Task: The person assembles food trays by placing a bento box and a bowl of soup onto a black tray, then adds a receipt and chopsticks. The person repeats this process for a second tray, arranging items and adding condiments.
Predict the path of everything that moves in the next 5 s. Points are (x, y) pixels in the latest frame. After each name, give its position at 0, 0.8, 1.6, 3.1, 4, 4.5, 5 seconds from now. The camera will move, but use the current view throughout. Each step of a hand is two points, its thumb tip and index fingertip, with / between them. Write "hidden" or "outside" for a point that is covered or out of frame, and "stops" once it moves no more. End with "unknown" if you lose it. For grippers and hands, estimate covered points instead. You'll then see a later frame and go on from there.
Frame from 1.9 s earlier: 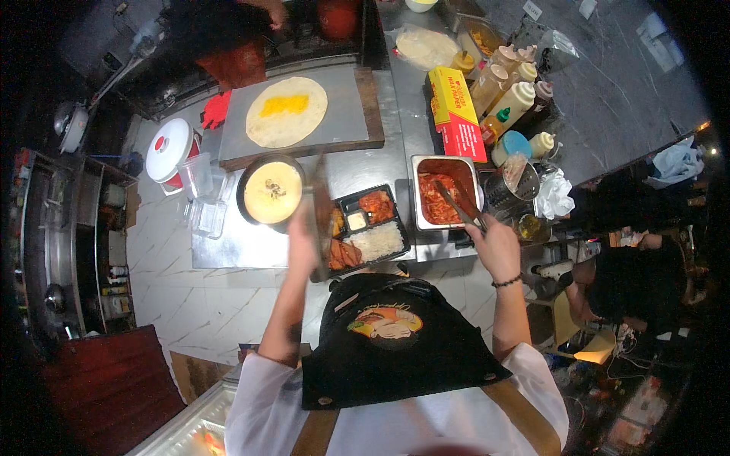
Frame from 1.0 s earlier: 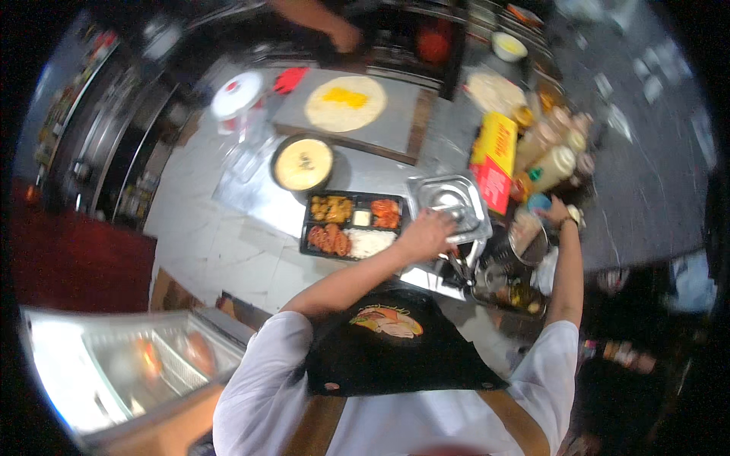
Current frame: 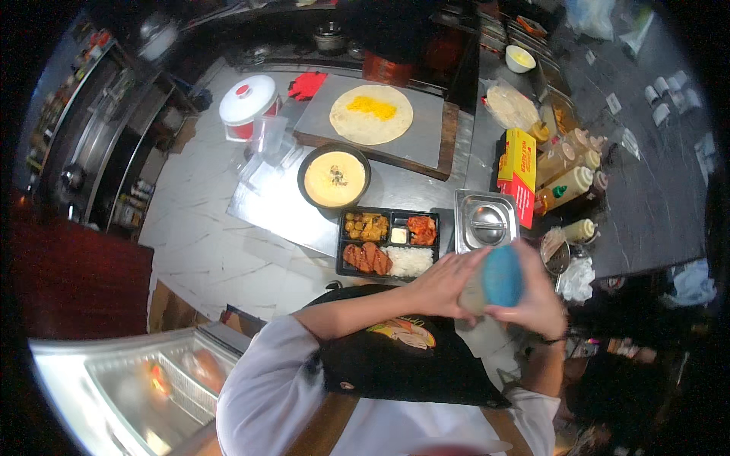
shaker jar with blue lid: (493, 279) (405, 273) (392, 251) (428, 280) (428, 273) (554, 310) (593, 214)
black bento box with food: (389, 243) (389, 243) (389, 243) (380, 252) (361, 260) (396, 249) (404, 236)
left hand: (473, 322)/(488, 249) (305, 294)/(312, 285) (267, 308)/(261, 304) (346, 263)/(343, 251) (318, 269)/(321, 255) (351, 262)/(348, 251) (336, 252)/(331, 245)
right hand: (492, 309)/(519, 237) (396, 289)/(433, 271) (386, 267)/(416, 246) (426, 291)/(461, 292) (415, 283)/(449, 283) (563, 344)/(560, 318) (608, 223)/(597, 223)

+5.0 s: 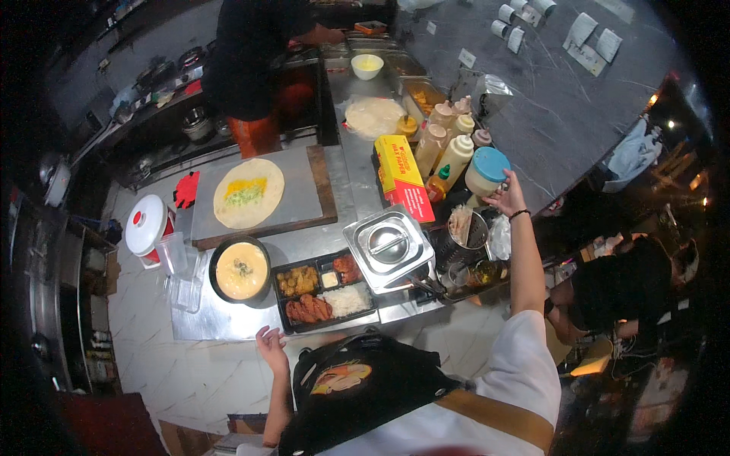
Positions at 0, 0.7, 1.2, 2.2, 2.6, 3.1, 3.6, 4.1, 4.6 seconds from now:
shaker jar with blue lid: (487, 171) (453, 200) stops
left hand: (275, 332)/(269, 328) (298, 360)/(297, 358) (260, 378)/(257, 378) (245, 402)/(242, 398) (230, 391)/(231, 386) (207, 375)/(207, 367) (211, 368)/(212, 361) (224, 360)/(224, 354) (214, 363)/(215, 359)
right hand: (506, 169)/(498, 174) (519, 209)/(522, 200) (455, 333)/(461, 323) outside outside/(333, 455) (293, 393)/(301, 392) (300, 408)/(310, 406) (305, 430)/(306, 430) (301, 422)/(308, 422)

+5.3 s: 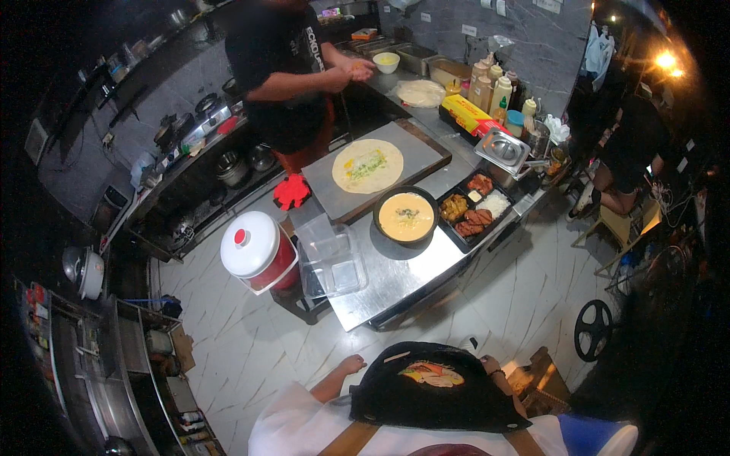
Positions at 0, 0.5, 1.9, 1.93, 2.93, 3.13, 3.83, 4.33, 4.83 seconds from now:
large black serving tray: hidden hidden hidden hidden hidden hidden (612, 336) (594, 286) (540, 305)
left hand: (369, 365)/(363, 365) (367, 364)/(367, 363) (436, 254)/(435, 252) (446, 271)/(445, 268) (565, 279)/(559, 279) (566, 281)/(561, 280) (546, 328)/(540, 321) (500, 295)/(471, 281) (399, 375)/(382, 367)
right hand: (477, 359)/(481, 359) (479, 358)/(481, 359) (561, 381)/(561, 383) (557, 383)/(556, 385) (578, 425)/(577, 428) (578, 424)/(579, 426) (625, 357)/(628, 354) (667, 276)/(668, 275) (621, 238)/(614, 223)

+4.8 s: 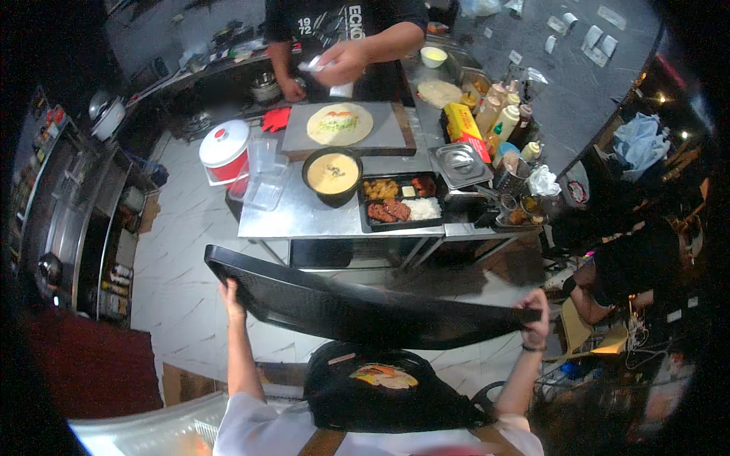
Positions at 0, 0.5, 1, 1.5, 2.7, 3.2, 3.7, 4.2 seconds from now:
black bento box with food: (401, 201) (401, 201) (402, 202) (405, 221) (382, 232) (395, 197) stops
large black serving tray: (371, 308) (308, 323) (287, 313) (305, 311) (343, 300) (335, 303) (331, 292) (329, 290)
left hand: (230, 277)/(232, 270) (198, 344)/(208, 345) (194, 352)/(208, 354) (211, 337)/(225, 341) (254, 315)/(266, 322) (252, 313)/(268, 320) (249, 302)/(264, 311) (247, 286)/(263, 296)
right hand: (528, 319)/(532, 299) (425, 226)/(418, 228) (412, 217)/(410, 222) (417, 243)/(413, 243) (365, 250)/(363, 250) (380, 192)/(380, 189) (365, 175)/(368, 179) (367, 176)/(369, 177)

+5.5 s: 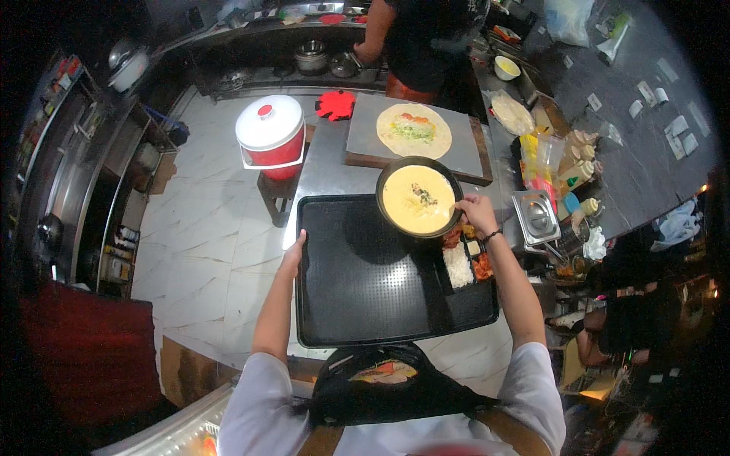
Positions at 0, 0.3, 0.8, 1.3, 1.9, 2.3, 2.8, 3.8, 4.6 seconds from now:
black bowl of soup: (419, 198) (397, 218) (349, 210) (318, 177) (315, 164) stops
large black serving tray: (396, 270) (392, 256) (397, 249) (396, 247) (394, 246) (392, 243) (393, 245) (383, 271) (382, 273)
white paper receipt: (371, 241) (371, 241) (371, 241) (371, 241) (410, 170) (413, 169) (416, 167) (411, 171) (405, 172)
left hand: (304, 231)/(312, 242) (300, 216)/(301, 230) (308, 209)/(306, 213) (306, 224)/(307, 217) (309, 276)/(295, 259) (305, 275)/(296, 266) (304, 277)/(296, 267) (291, 300)/(283, 289) (289, 304)/(281, 292)
right hand: (456, 204)/(457, 207) (431, 224)/(431, 225) (389, 231)/(393, 228) (369, 210)/(374, 209) (398, 192)/(400, 181) (412, 180)/(413, 180) (426, 169)/(424, 169) (431, 165)/(429, 164) (418, 167)/(421, 165)

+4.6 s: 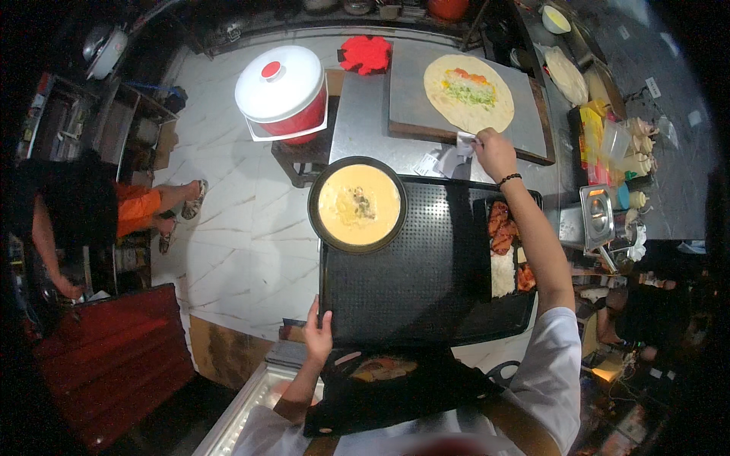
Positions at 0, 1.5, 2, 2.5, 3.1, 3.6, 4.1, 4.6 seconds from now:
black bento box with food: (510, 247) (510, 247) (510, 247) (523, 213) (501, 208) (476, 187) (450, 178) (450, 178)
black bowl of soup: (358, 204) (358, 204) (358, 204) (421, 215) (421, 212) (431, 199) (432, 188) (427, 191)
large black serving tray: (428, 262) (438, 233) (444, 233) (454, 234) stops
white paper receipt: (461, 148) (505, 290) (517, 312) (501, 284) (504, 268) (513, 240) (499, 221) (500, 224)
left hand: (328, 313)/(317, 299) (342, 266)/(327, 257) (330, 253)/(318, 246) (342, 177)/(326, 164) (342, 185)/(319, 165) (335, 189)/(315, 168) stops
right hand: (478, 144)/(481, 141) (528, 294)/(521, 285) (553, 303)/(559, 284) (524, 250)/(520, 249) (523, 241)/(524, 244) (517, 202)/(520, 199) (500, 184)/(501, 179) (498, 186)/(500, 179)

